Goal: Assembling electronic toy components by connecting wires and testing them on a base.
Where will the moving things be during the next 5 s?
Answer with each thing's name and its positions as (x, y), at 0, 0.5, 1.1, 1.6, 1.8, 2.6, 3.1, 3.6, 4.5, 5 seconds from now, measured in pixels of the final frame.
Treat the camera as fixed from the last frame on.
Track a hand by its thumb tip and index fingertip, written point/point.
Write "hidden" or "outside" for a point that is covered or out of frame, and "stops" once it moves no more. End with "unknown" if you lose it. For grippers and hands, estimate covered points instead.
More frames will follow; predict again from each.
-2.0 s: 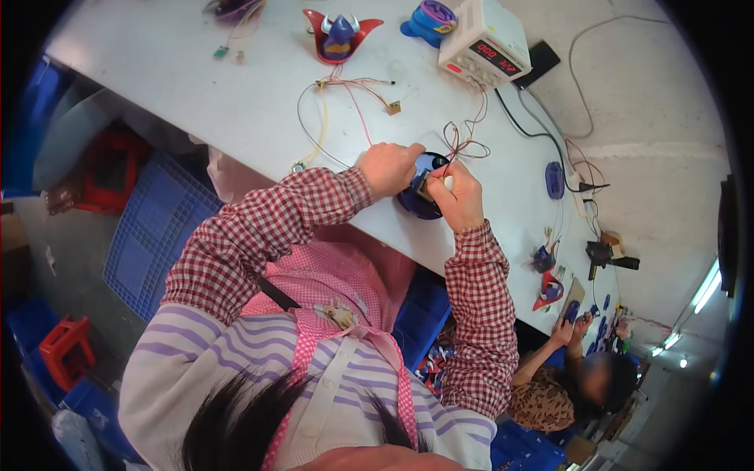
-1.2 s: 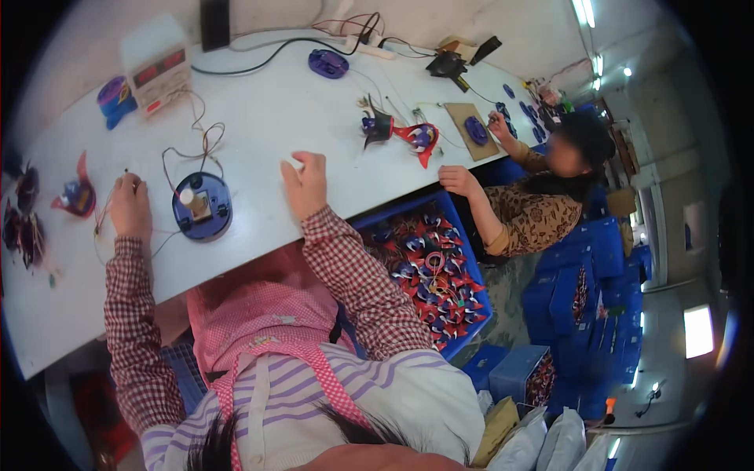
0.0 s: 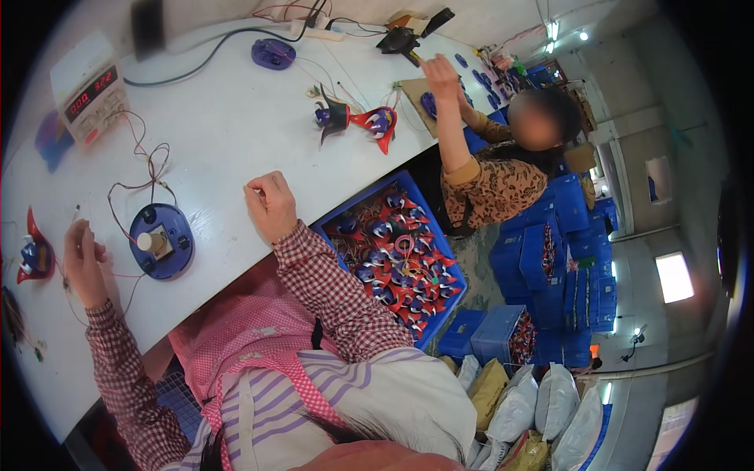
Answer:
left hand: (86, 232)/(86, 221) (87, 231)/(90, 219) (99, 234)/(99, 220) (101, 231)/(99, 223) (101, 231)/(99, 226) (117, 294)/(106, 274) (147, 304)/(132, 284) (200, 348)/(199, 348) (180, 358)/(179, 353) (151, 335)/(139, 317)

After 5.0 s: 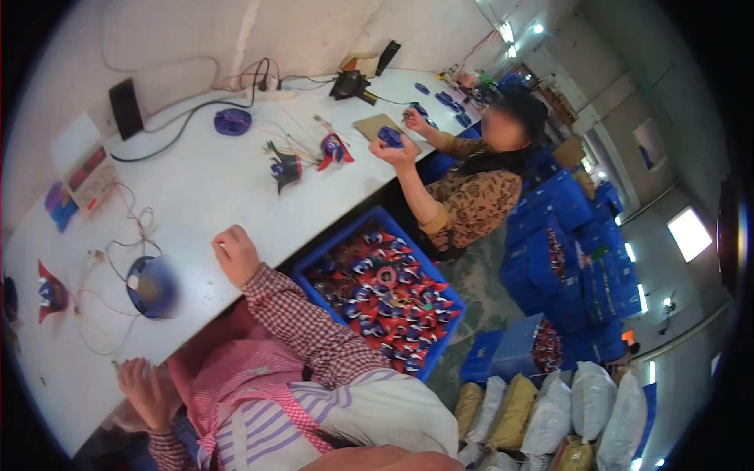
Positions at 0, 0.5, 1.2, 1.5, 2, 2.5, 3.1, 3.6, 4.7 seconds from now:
wire harness with circuit boards and speaker: (89, 300) (89, 300) (89, 300) (89, 300) (89, 300) (105, 280) (90, 330) (96, 342) (100, 337)
left hand: (147, 373)/(135, 356) (94, 374)/(79, 371) (86, 318)/(65, 327) (63, 290)/(55, 290) (72, 304)/(64, 296) (108, 250)/(102, 243) (112, 324)/(114, 318) (120, 344)/(121, 339) (123, 365)/(117, 357)
right hand: (218, 244)/(219, 243) (218, 244)/(218, 242) (227, 237)/(227, 235) (229, 241)/(228, 237) (231, 239)/(229, 236) (230, 240)/(232, 238) (155, 331)/(141, 324) (126, 338)/(117, 335) (142, 367)/(130, 353)

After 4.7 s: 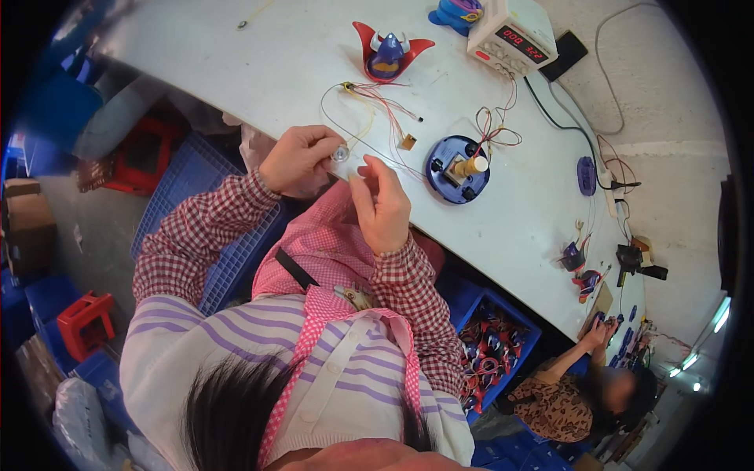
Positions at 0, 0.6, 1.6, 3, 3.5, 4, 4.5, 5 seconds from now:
wired test probe with white cap: (468, 167) (468, 167) (468, 167) (471, 164) (471, 162) (466, 172) (522, 184) (518, 187)
left hand: (336, 150)/(341, 138) (341, 94)/(353, 79) (339, 90)/(346, 80) (455, 194)/(455, 130) (453, 199)/(454, 131) (451, 196)/(453, 132) (383, 145)/(366, 90) (377, 71)/(365, 38)
right hand: (355, 182)/(364, 161) (368, 172)/(370, 158) (364, 163)/(367, 148) (454, 162)/(464, 158) (456, 164)/(466, 161) (454, 169)/(463, 165) (523, 177)/(524, 182) (380, 119)/(394, 104)

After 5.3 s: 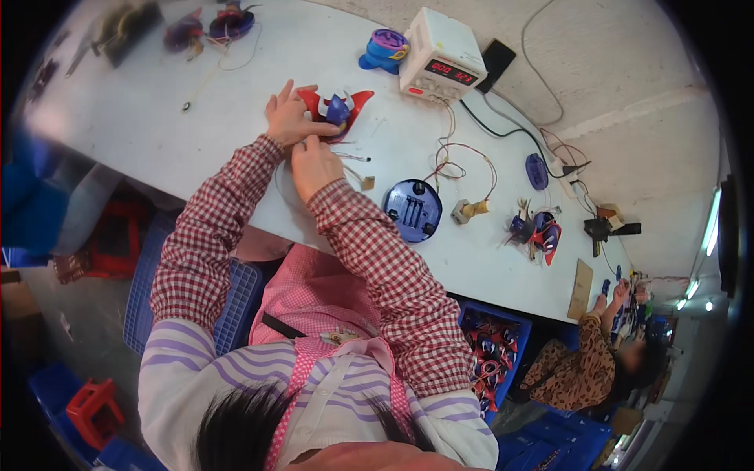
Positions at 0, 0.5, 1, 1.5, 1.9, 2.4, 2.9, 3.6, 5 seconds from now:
wired test probe with white cap: (470, 210) (470, 210) (470, 210) (470, 210) (454, 198) (424, 210) (417, 213) stops
purple toy head with red collar: (336, 112) (324, 101) (348, 115) (323, 111) (330, 118) stops
wire harness with circuit boards and speaker: (336, 159) (318, 172) (365, 197) (322, 174) (322, 174) (322, 174) (322, 174) (337, 178) (317, 187)
left hand: (332, 131)/(318, 102) (331, 119)/(329, 111) (347, 136)/(348, 115) (313, 130)/(308, 110) (388, 193)/(386, 173) (390, 191)/(383, 186) (388, 191)/(383, 188) (357, 187)/(354, 178) (321, 221)/(326, 209)
right hand: (297, 154)/(303, 146) (317, 151)/(316, 145) (375, 172)/(378, 159) (481, 208)/(501, 199) (458, 196)/(461, 190) (415, 211)/(423, 200) (408, 216)/(415, 206) (417, 214)/(426, 204) (339, 223)/(337, 214)

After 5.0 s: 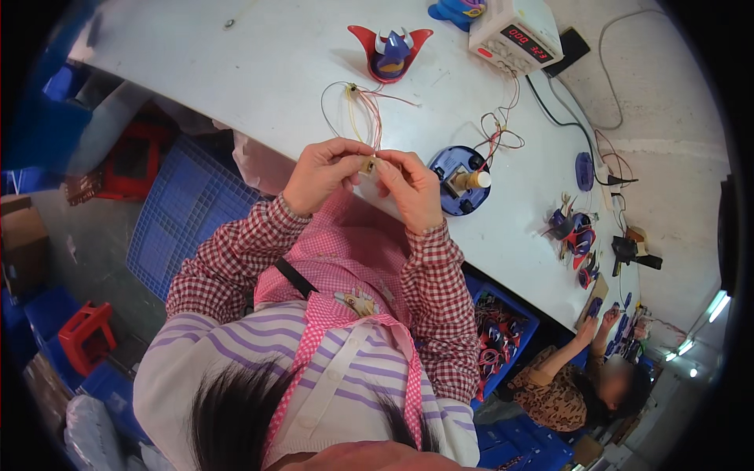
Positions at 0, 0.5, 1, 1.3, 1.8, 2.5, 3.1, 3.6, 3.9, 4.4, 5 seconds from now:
wired test probe with white cap: (469, 180) (469, 180) (469, 180) (469, 180) (469, 180) (469, 180) (469, 180) (469, 180) (469, 180) (473, 177) (524, 188)
wire harness with circuit boards and speaker: (363, 124) (365, 126) (361, 125) (363, 123) (361, 121) (365, 119) (363, 115) (355, 110) (364, 119) stops
left hand: (359, 162)/(367, 150) (336, 117)/(348, 97) (344, 92)/(353, 89) (344, 95)/(354, 88) (346, 93)/(357, 79) (357, 170)/(368, 146) (362, 156)/(368, 145) (327, 132)/(332, 120) (344, 157)/(350, 130) (443, 208)/(462, 145) (446, 204)/(455, 141)
right hand: (379, 168)/(378, 158) (377, 168)/(375, 163) (375, 164)/(372, 161) (374, 161)/(372, 158) (374, 158)/(371, 157) (379, 155)/(378, 151) (385, 152)/(376, 150) (380, 155)/(379, 143) (401, 191)/(412, 166) (454, 175)/(471, 165) (529, 176)/(532, 182)

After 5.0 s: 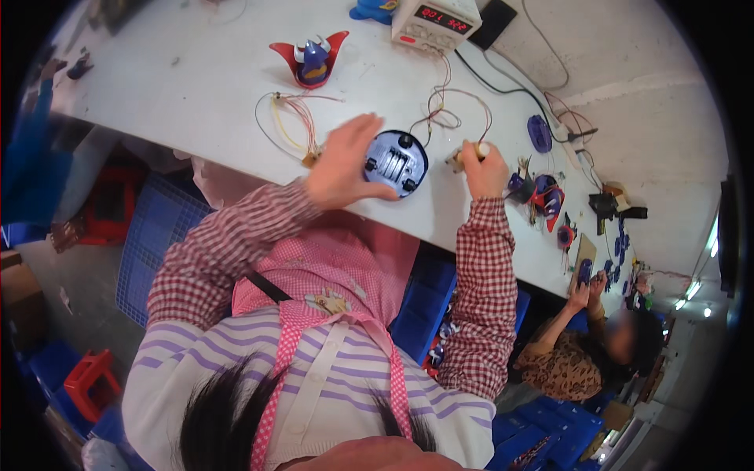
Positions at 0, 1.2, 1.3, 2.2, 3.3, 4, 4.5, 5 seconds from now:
round blue toy base: (395, 164) (402, 157) (402, 157) (273, 116) (557, 197) (550, 202) stops
purple toy head with red collar: (311, 60) (312, 44) (311, 47) (256, 81) (560, 208) (563, 191) (572, 169) (534, 169)
wire harness with circuit boards and speaker: (295, 124) (303, 122) (318, 125) (300, 161) hidden (549, 222) (549, 222) hidden
purple toy head with black collar: (521, 187) (521, 187) (521, 187) (521, 187) (521, 187) (492, 231) (452, 262) (411, 246)
left hand: (388, 187)/(381, 124) (317, 65)/(312, 55) (317, 60)/(324, 54) (264, 112)/(262, 83) (476, 267)/(516, 241) (484, 241)/(504, 221) (437, 281)/(470, 247) (403, 275)/(429, 225)
right hand: (470, 144)/(475, 150) (302, 90)/(304, 81) (338, 94)/(341, 85) (317, 107)/(328, 93) (564, 189)/(577, 191) (564, 188)/(577, 186) (576, 160)/(582, 168) (530, 157)/(541, 144)

